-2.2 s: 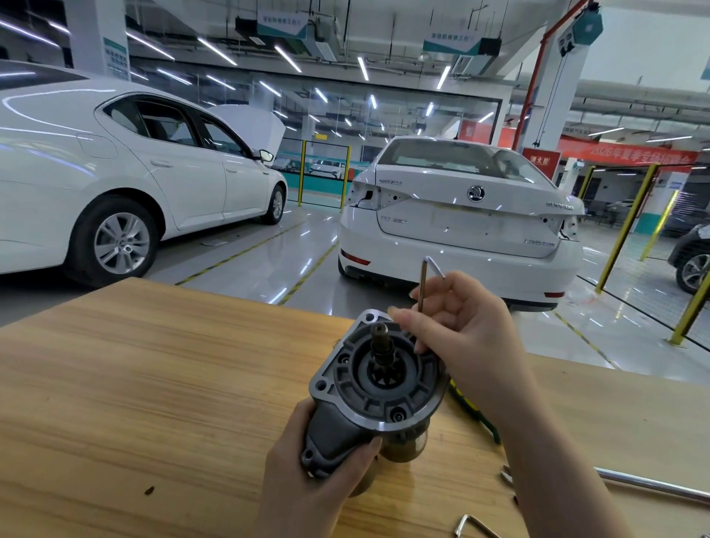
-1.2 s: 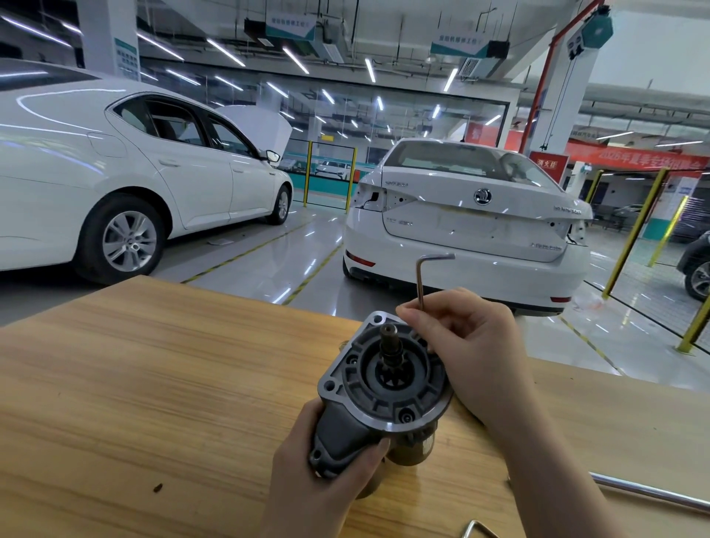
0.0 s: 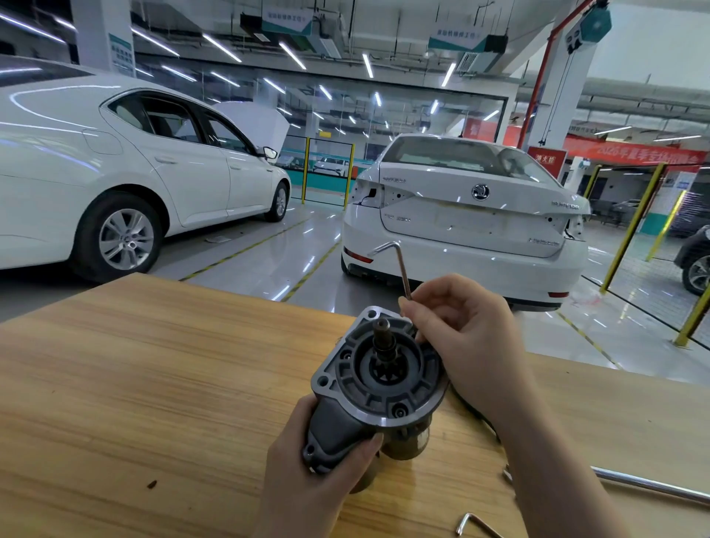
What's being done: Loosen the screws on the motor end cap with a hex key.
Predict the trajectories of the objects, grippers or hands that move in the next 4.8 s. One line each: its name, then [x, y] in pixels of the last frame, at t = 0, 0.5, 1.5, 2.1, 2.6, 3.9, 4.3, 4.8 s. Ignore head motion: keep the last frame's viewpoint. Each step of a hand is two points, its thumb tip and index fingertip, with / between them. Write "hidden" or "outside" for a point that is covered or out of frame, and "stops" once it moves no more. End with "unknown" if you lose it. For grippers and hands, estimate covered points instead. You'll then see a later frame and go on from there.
left hand: [385, 465]/[358, 400] [387, 467]/[357, 399] [381, 458]/[354, 392] [380, 455]/[352, 394] [376, 451]/[351, 393] [370, 447]/[346, 390] [374, 450]/[348, 387] [380, 453]/[349, 392]
right hand: [391, 305]/[404, 305] [390, 307]/[396, 303] [396, 290]/[389, 297] [402, 286]/[389, 275] [398, 286]/[391, 287] [391, 286]/[395, 270] [390, 291]/[383, 296] [384, 296]/[401, 304]

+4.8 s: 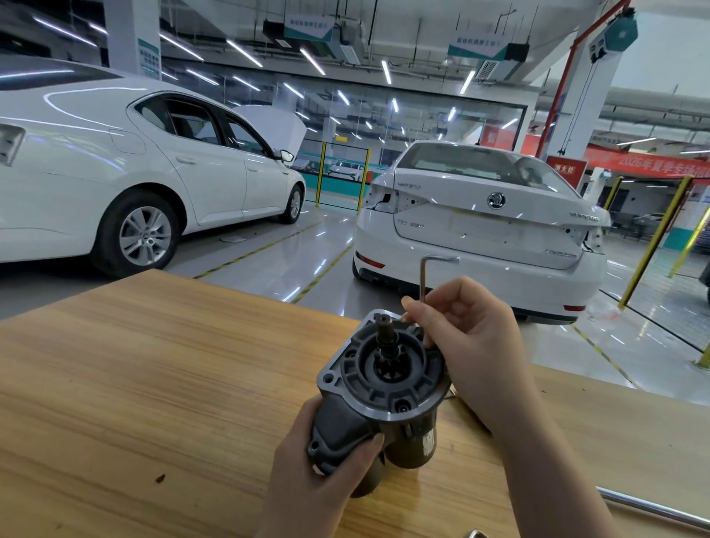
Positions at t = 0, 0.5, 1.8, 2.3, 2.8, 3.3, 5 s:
starter motor: [380, 397] [383, 400] [381, 398] [383, 398] [377, 399] [373, 398] [395, 402]
small hex key: [423, 288] [436, 289] [433, 283] [433, 282] [420, 288] [404, 293] [510, 316]
left hand: [388, 463]/[358, 398] [382, 454]/[358, 406] [383, 467]/[357, 400] [386, 453]/[359, 402] [368, 441]/[336, 404] [370, 433]/[341, 395] [390, 458]/[371, 438]
right hand: [398, 303]/[415, 311] [406, 306]/[411, 317] [400, 304]/[411, 296] [409, 299]/[409, 309] [397, 308]/[407, 318] [386, 310]/[405, 312] [471, 327]/[461, 329]

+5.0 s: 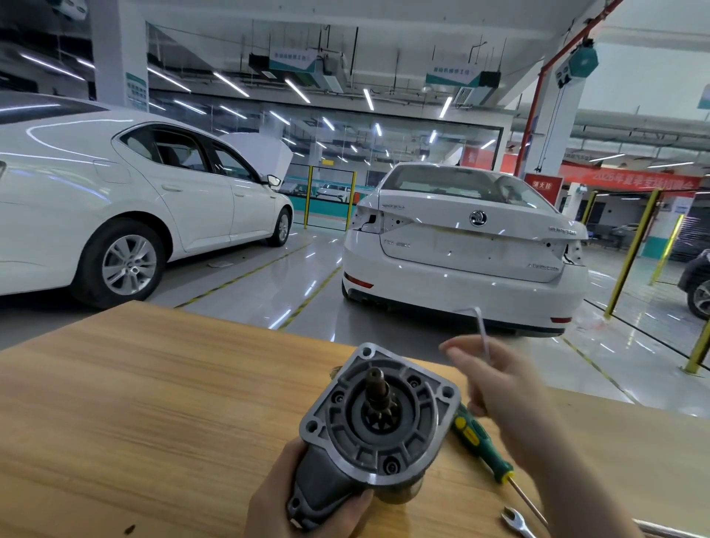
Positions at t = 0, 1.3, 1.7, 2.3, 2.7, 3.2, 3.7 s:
small hex key: [484, 336] hidden hidden [523, 343] hidden hidden hidden
large hex key: hidden hidden hidden outside outside outside [506, 338]

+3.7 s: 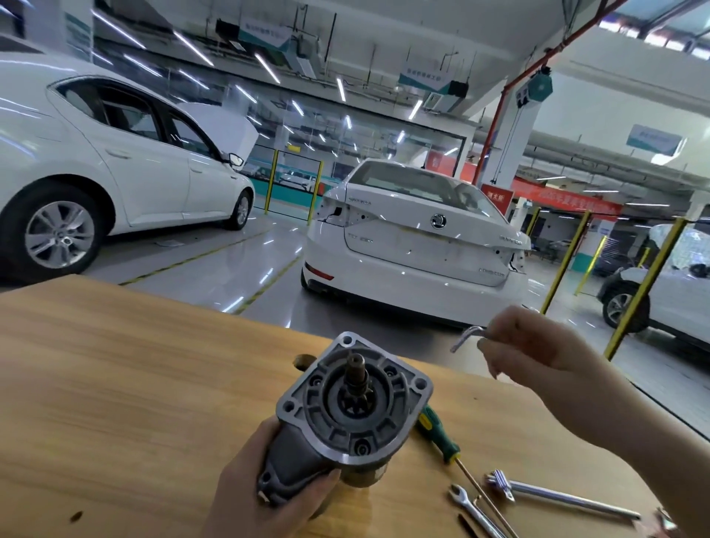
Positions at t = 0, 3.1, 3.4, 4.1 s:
large hex key: [477, 331] [415, 301] [399, 317] [396, 326]
left hand: [348, 492]/[319, 418] [342, 521]/[331, 445] [333, 485]/[316, 432] [342, 524]/[313, 406]
right hand: [480, 351]/[475, 355] [419, 274]/[414, 284] [392, 289]/[398, 307] [354, 352]/[384, 336]

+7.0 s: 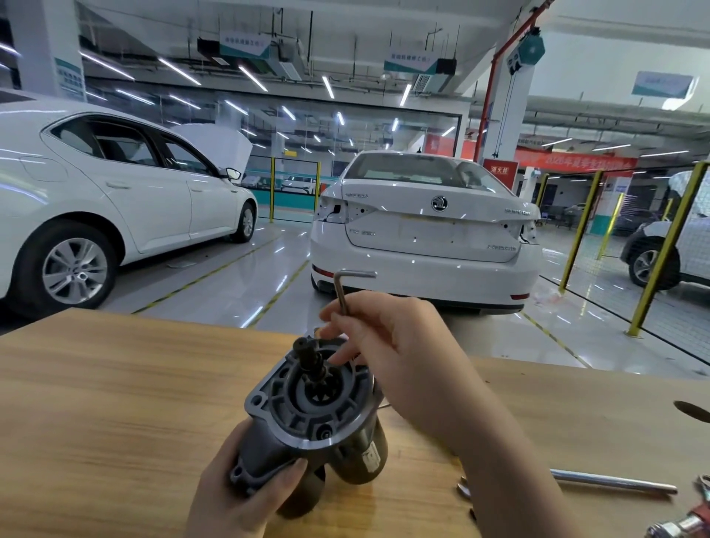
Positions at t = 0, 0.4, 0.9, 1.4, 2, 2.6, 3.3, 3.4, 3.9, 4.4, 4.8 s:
large hex key: [343, 304] [319, 306] [331, 299] [340, 292] [344, 287] [336, 292] [342, 289] [330, 292] [327, 295] [334, 294] [345, 295]
left hand: [298, 465]/[284, 420] [317, 467]/[289, 417] [300, 459]/[286, 414] [314, 457]/[288, 417] [296, 462]/[286, 416] [298, 462]/[288, 415] [301, 467]/[288, 417] [300, 470]/[289, 419] [301, 465]/[287, 417] [301, 467]/[289, 417] [304, 471]/[291, 414]
right hand: [323, 317]/[310, 320] [301, 317]/[322, 328] [301, 315]/[330, 323] [310, 307]/[337, 306] [313, 304]/[339, 316] [308, 315]/[339, 330] [315, 308]/[344, 325] [317, 309]/[325, 326] [309, 315]/[335, 328] [310, 312]/[336, 321] [330, 311]/[325, 324]

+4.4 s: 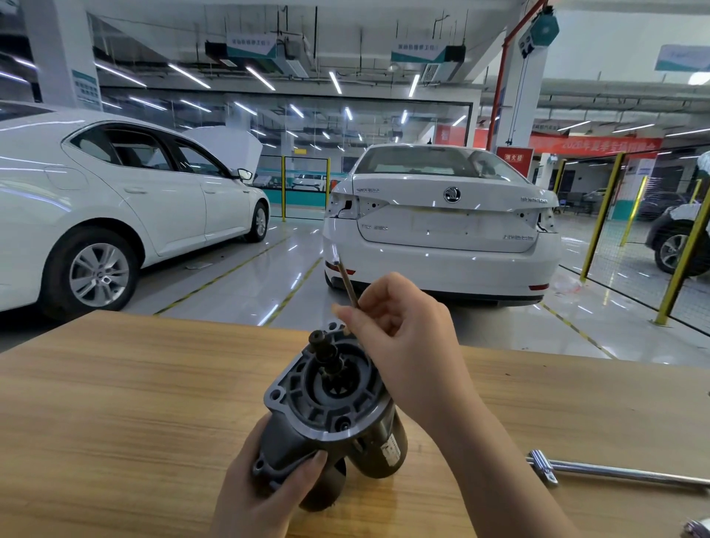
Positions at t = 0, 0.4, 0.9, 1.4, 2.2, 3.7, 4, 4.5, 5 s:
large hex key: [349, 288] [360, 289] [353, 295] [359, 288] [373, 284] [379, 288] [366, 294] [365, 289] [343, 298]
left hand: [322, 461]/[308, 412] [325, 465]/[310, 409] [346, 470]/[312, 410] [337, 467]/[312, 412] [343, 475]/[320, 414] [337, 496]/[318, 413] [328, 489]/[317, 414] [332, 480]/[318, 413] [328, 492]/[321, 419]
right hand: [325, 307]/[352, 315] [345, 305]/[342, 318] [342, 312]/[328, 318] [345, 306]/[336, 321] [337, 308]/[362, 315] [341, 302]/[370, 316] [335, 304]/[341, 304] [335, 303]/[347, 304] [321, 321]/[335, 311]

